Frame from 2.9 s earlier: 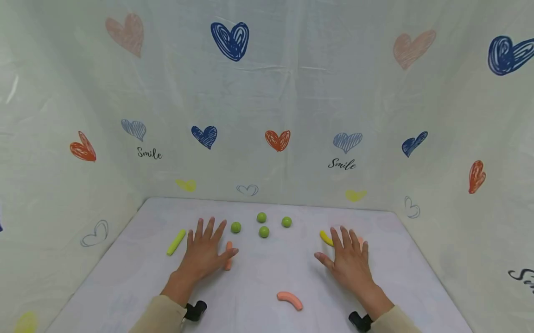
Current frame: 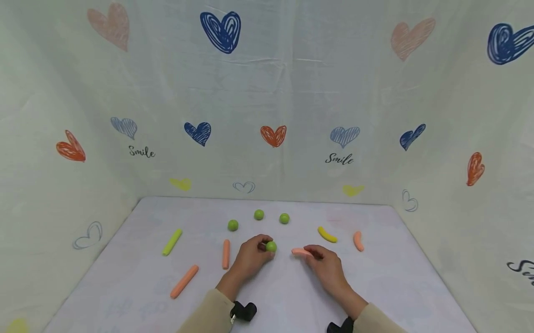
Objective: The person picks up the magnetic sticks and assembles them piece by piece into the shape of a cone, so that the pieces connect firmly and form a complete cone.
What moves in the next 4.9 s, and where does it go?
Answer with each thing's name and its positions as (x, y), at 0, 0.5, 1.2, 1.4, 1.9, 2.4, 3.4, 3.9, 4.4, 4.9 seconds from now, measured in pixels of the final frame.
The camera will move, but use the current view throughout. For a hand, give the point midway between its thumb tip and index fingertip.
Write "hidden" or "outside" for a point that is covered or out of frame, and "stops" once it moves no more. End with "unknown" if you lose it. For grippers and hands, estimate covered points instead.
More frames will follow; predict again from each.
green magnetic ball: (271, 247) (275, 250) (276, 251) (277, 251) (278, 253) (283, 258) (284, 261) stops
curved pink magnetic stick: (303, 253) (295, 249) (292, 253) (291, 255) (289, 265) (277, 275) (271, 269) stops
left hand: (270, 251) (274, 254) (275, 255) (276, 255) (277, 256) (278, 261) (272, 274) stops
right hand: (302, 254) (293, 252) (289, 256) (289, 258) (286, 265) (282, 274) (292, 267) (298, 259) (318, 238) (325, 232)

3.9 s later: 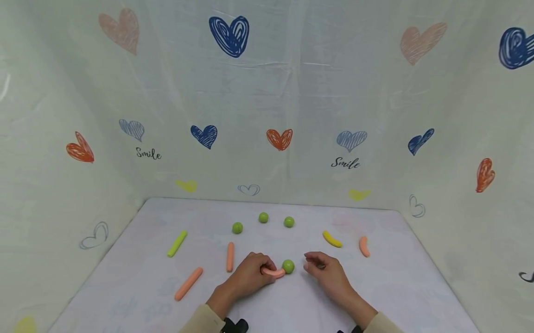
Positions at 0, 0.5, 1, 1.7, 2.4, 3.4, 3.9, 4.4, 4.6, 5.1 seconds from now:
right hand: (303, 263) (323, 243) (330, 237) (328, 239) (328, 244) (329, 248) (324, 247) (320, 251) (320, 251) (327, 244)

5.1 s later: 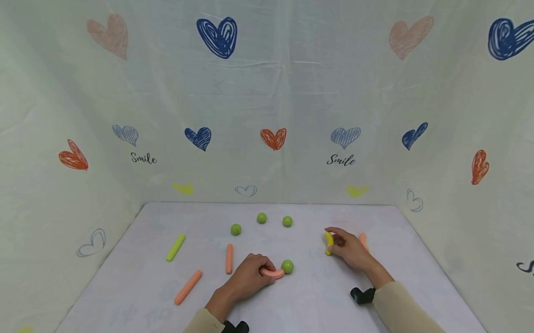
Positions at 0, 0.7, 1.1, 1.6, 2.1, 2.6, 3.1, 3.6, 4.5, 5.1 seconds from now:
green magnetic ball: (287, 266) (287, 267) (290, 267) (291, 268) (293, 269) (297, 268) (300, 266) stops
curved pink magnetic stick: (273, 274) (273, 274) (275, 274) (277, 275) (279, 277) (285, 279) (293, 280) (295, 281) stops
curved yellow magnetic stick: (330, 241) (327, 241) (311, 244) (298, 249) (295, 251) stops
left hand: (274, 280) (274, 279) (275, 280) (278, 281) (279, 282) (286, 286) (291, 288) (289, 290) (286, 281) (251, 234)
right hand: (326, 242) (325, 240) (308, 244) (295, 249) (293, 251) (295, 252) (297, 250) (302, 252) (299, 265) (301, 266)

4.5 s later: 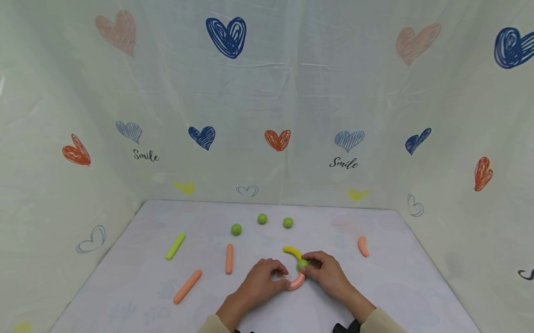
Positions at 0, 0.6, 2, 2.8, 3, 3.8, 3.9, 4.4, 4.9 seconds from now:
green magnetic ball: (236, 229) hidden (237, 230) (235, 230) (235, 228) (270, 243) (273, 246) (278, 249) (280, 249)
left hand: (287, 283) (252, 235) (236, 232) (234, 232) (233, 230) (269, 246) (272, 249) (277, 253) (279, 253)

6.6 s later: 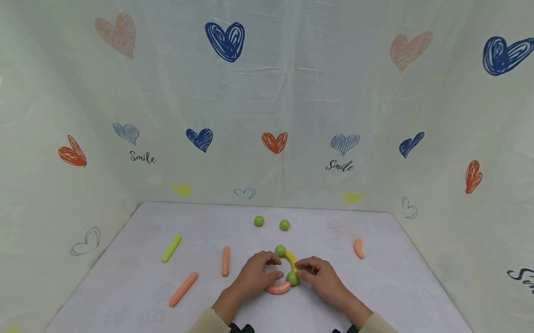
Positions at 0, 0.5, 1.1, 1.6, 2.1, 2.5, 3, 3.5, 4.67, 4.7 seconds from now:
green magnetic ball: (293, 278) (293, 278) (283, 276) (275, 277) (274, 275) (264, 270) (262, 261) (260, 261) hidden hidden
curved pink magnetic stick: (279, 290) (281, 288) (268, 273) (266, 264) (262, 257) (260, 251) stops
curved yellow magnetic stick: (292, 260) (292, 262) (297, 266) (290, 275) (290, 276) (278, 277) stops
green magnetic ball: (280, 251) (280, 252) (295, 251) (297, 259) (297, 258) (292, 269) (288, 273) stops
left hand: (280, 273) (285, 294) (267, 277) (265, 266) (277, 280) (266, 274) (275, 281) stops
right hand: (293, 272) (291, 263) (292, 274) (285, 284) (296, 261) (293, 272) (289, 277) (289, 278) (339, 244) (342, 242)

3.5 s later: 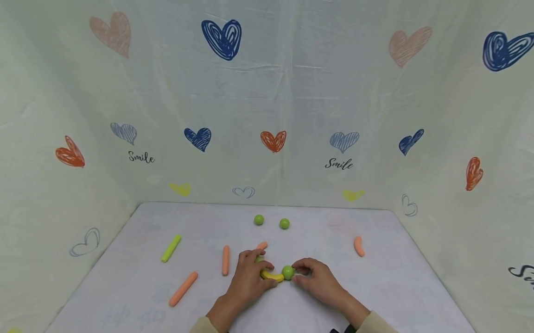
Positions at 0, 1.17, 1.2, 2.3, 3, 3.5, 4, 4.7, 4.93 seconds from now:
curved pink magnetic stick: (358, 246) hidden hidden (353, 243) (352, 245) (354, 241) (352, 240) (348, 240) (347, 239)
right hand: (289, 277) (339, 242) (342, 240) (356, 246) (358, 239) (353, 241) (349, 240) (349, 235) (347, 235)

